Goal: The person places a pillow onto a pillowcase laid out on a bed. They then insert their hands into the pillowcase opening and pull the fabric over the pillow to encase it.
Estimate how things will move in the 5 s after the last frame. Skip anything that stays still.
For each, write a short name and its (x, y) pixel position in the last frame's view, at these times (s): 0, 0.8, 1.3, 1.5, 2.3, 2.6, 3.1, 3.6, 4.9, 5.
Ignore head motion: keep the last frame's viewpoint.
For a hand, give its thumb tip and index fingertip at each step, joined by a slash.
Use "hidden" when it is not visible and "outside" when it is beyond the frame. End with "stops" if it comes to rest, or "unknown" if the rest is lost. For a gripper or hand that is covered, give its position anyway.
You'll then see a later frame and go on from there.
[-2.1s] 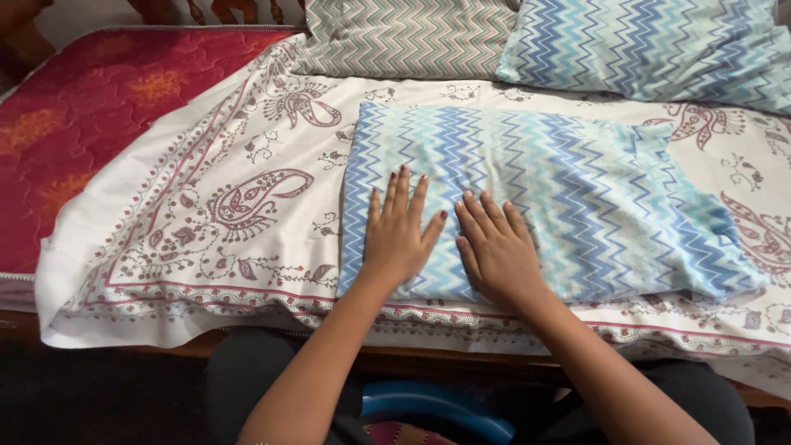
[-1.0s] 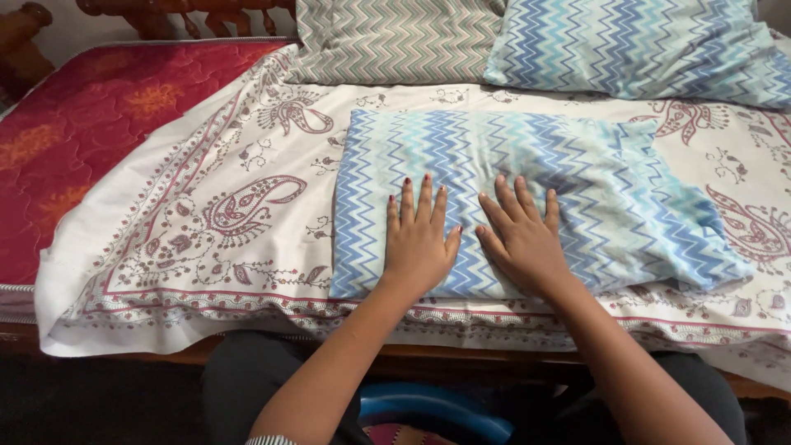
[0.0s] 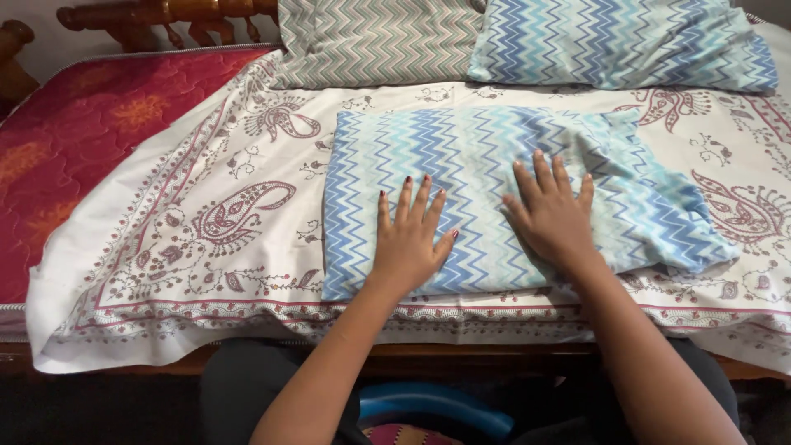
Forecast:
blue zigzag pillowcase: (509, 201) (509, 201) (509, 201) (509, 201) (509, 201) (506, 203) (483, 200) (480, 182) (473, 188) (472, 189)
dark brown pillow: hidden hidden hidden hidden hidden hidden hidden (578, 178) (507, 183) (505, 185)
left hand: (453, 231)/(441, 189) (447, 233)/(443, 196) (448, 235)/(444, 200) (448, 236)/(445, 200) (448, 237)/(445, 202) (447, 236)/(443, 201) (446, 237)/(444, 203) (443, 230)/(439, 198) (421, 187)/(436, 190) (422, 188)/(437, 191)
right hand: (512, 192)/(522, 155) (508, 164)/(525, 121) (521, 142)/(542, 106) (542, 134)/(570, 87) (547, 164)/(562, 137) (626, 169)/(627, 171) (539, 172)/(534, 168) (474, 276)/(447, 259) (509, 196)/(507, 166) (515, 191)/(506, 171)

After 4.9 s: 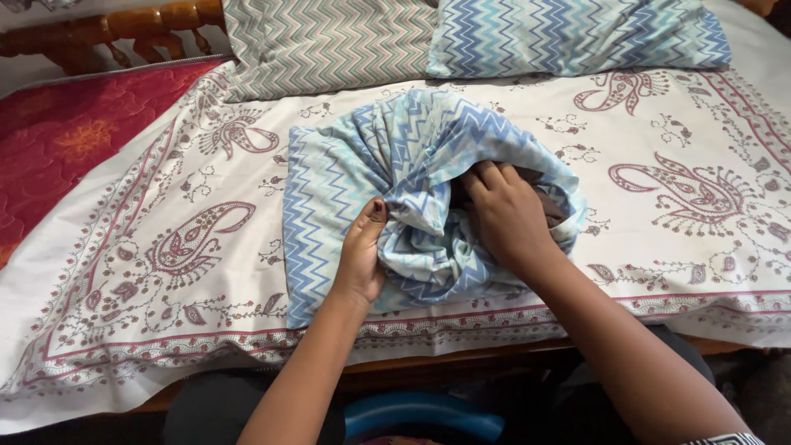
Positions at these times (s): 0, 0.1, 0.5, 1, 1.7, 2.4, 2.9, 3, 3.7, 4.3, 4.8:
left hand: (379, 202)/(395, 203) (380, 202)/(396, 204) (377, 201)/(399, 205) (382, 202)/(399, 199) (382, 204)/(403, 203) (380, 207)/(402, 208) (383, 209)/(404, 210) (384, 208)/(404, 210) (385, 212)/(406, 214) stops
right hand: (471, 203)/(465, 173) (476, 197)/(466, 177) (483, 202)/(490, 202) (493, 177)/(488, 146) (517, 164)/(515, 150) (500, 159)/(502, 145) (495, 150)/(498, 136) (494, 147)/(497, 132) (494, 137)/(499, 119) (496, 146)/(501, 127) (494, 145)/(499, 125)

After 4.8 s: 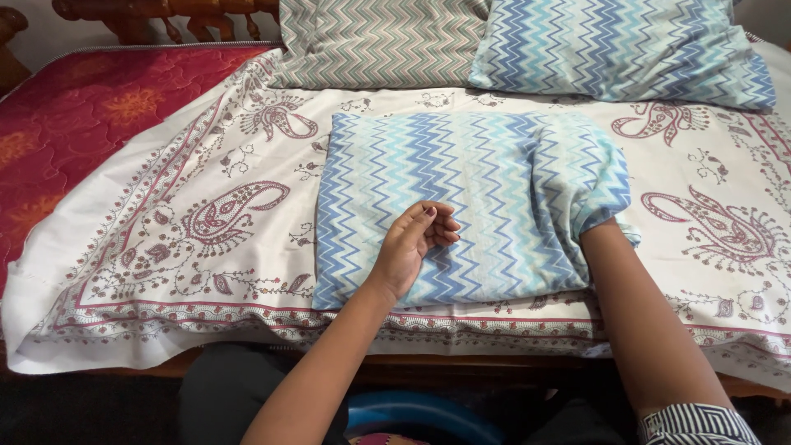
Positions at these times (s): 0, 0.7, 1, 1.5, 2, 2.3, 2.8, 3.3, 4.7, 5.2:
blue zigzag pillowcase: (467, 208) (469, 208) (468, 208) (419, 231) (405, 236) (408, 231) (408, 233) (411, 231) stops
dark brown pillow: hidden hidden hidden (486, 268) (479, 278) (475, 283) (484, 285) (486, 282) (471, 283) (508, 246)
left hand: (430, 212)/(450, 214) (438, 217)/(455, 218) (481, 293)/(493, 232) (279, 196)/(310, 188) (495, 353)/(518, 284) (436, 281)/(453, 245) (470, 262)/(462, 236) (463, 251)/(459, 237) (454, 245)/(449, 230) (486, 283)/(463, 228)
right hand: (534, 157)/(541, 138) (531, 159)/(538, 139) (544, 161)/(552, 142) (498, 216)/(497, 192) (477, 241)/(473, 219) (475, 239)/(473, 230) (480, 239)/(482, 249) (481, 243)/(476, 239) (484, 286)/(472, 234) (480, 277)/(471, 258)

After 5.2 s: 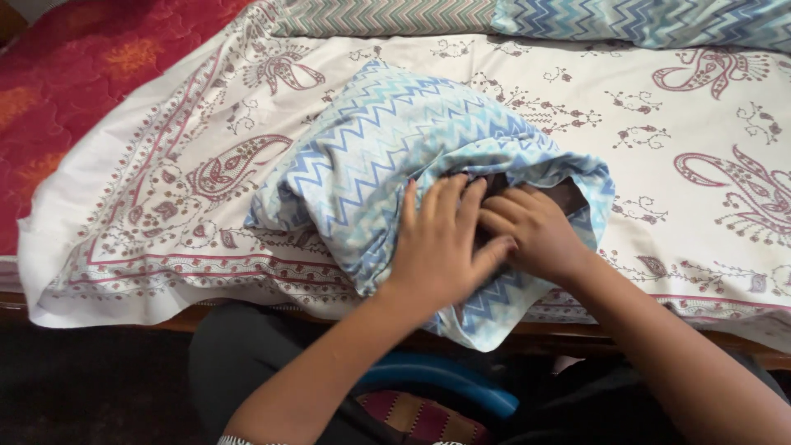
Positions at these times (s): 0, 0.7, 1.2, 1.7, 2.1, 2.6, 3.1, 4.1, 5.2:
blue zigzag pillowcase: (423, 185) (432, 176) (432, 176) (435, 180) (433, 179) (433, 181) (430, 179) (435, 181) (440, 182)
dark brown pillow: (525, 204) (482, 221) (487, 219) (519, 218) (510, 223) (519, 231) (524, 221) (527, 217) (519, 220)
left hand: (498, 243)/(475, 184) (441, 223)/(447, 207) (450, 224)/(454, 200) (521, 224)/(514, 208) (509, 208)/(507, 194) (505, 216)/(509, 206) (506, 225)/(507, 219) (517, 227)/(515, 208) (515, 225)/(511, 211)
right hand: (494, 238)/(485, 218) (525, 220)/(520, 207) (534, 213)/(525, 198) (531, 222)/(530, 206) (547, 223)/(536, 188) (530, 209)/(529, 200) (545, 218)/(536, 200) (531, 217)/(533, 200) (526, 216)/(528, 200)

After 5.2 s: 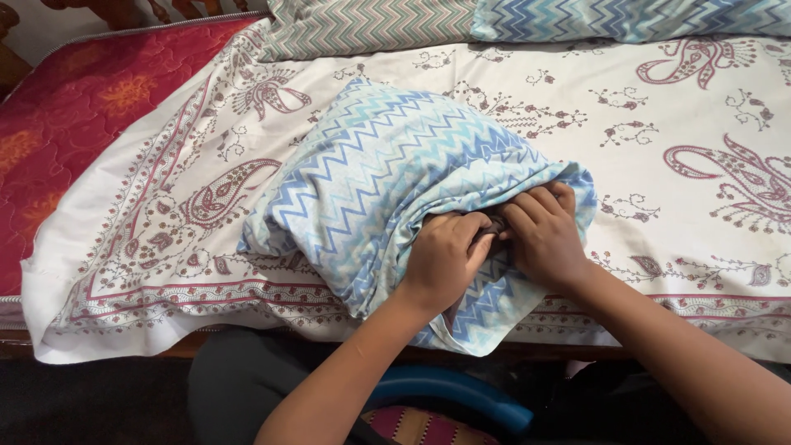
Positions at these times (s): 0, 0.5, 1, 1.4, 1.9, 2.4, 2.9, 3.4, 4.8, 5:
dark brown pillow: (496, 232) (493, 230) (495, 231) (501, 236) (504, 242) (501, 237) (504, 247) (504, 250) (508, 239) (510, 240)
left hand: (491, 239)/(486, 225) (492, 241)/(484, 221) (492, 244)/(480, 229) (496, 243)/(483, 237) (498, 244)/(484, 241) (492, 248)/(487, 226) (494, 243)/(495, 231) (491, 254)/(496, 231) (495, 244)/(492, 223) (496, 247)/(501, 219)
right hand: (504, 228)/(504, 211) (508, 233)/(505, 212) (508, 235)/(503, 215) (508, 236)/(503, 215) (510, 235)/(500, 216) (511, 231)/(504, 215) (524, 237)/(524, 220) (525, 238)/(515, 228) (530, 235)/(524, 212) (527, 233)/(526, 218)

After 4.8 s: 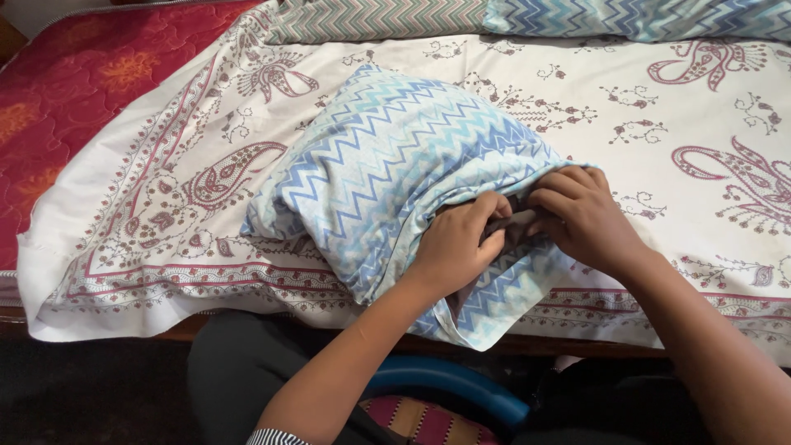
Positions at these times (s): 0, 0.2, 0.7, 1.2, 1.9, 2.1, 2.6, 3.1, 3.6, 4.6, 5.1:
dark brown pillow: (515, 229) (517, 230) (518, 231) (516, 232) (522, 234) (525, 236) (515, 239) (518, 237) (522, 228) (497, 247) (490, 253)
left hand: (503, 233)/(501, 212) (504, 236)/(510, 208) (502, 241)/(507, 211) (499, 244)/(493, 235) (503, 248)/(505, 238) (506, 249)/(509, 240) (500, 244)/(496, 227) (501, 241)/(501, 237) (515, 245)/(509, 252) (484, 239)/(485, 226) (481, 224)/(482, 226)
right hand: (536, 227)/(533, 203) (534, 225)/(533, 210) (532, 230)/(531, 217) (533, 230)/(527, 217) (527, 223)/(527, 217) (525, 221)/(525, 219) (524, 220)/(528, 215) (521, 219)/(528, 221) (522, 219)/(522, 221) (525, 235)/(531, 224) (539, 252)/(533, 237)

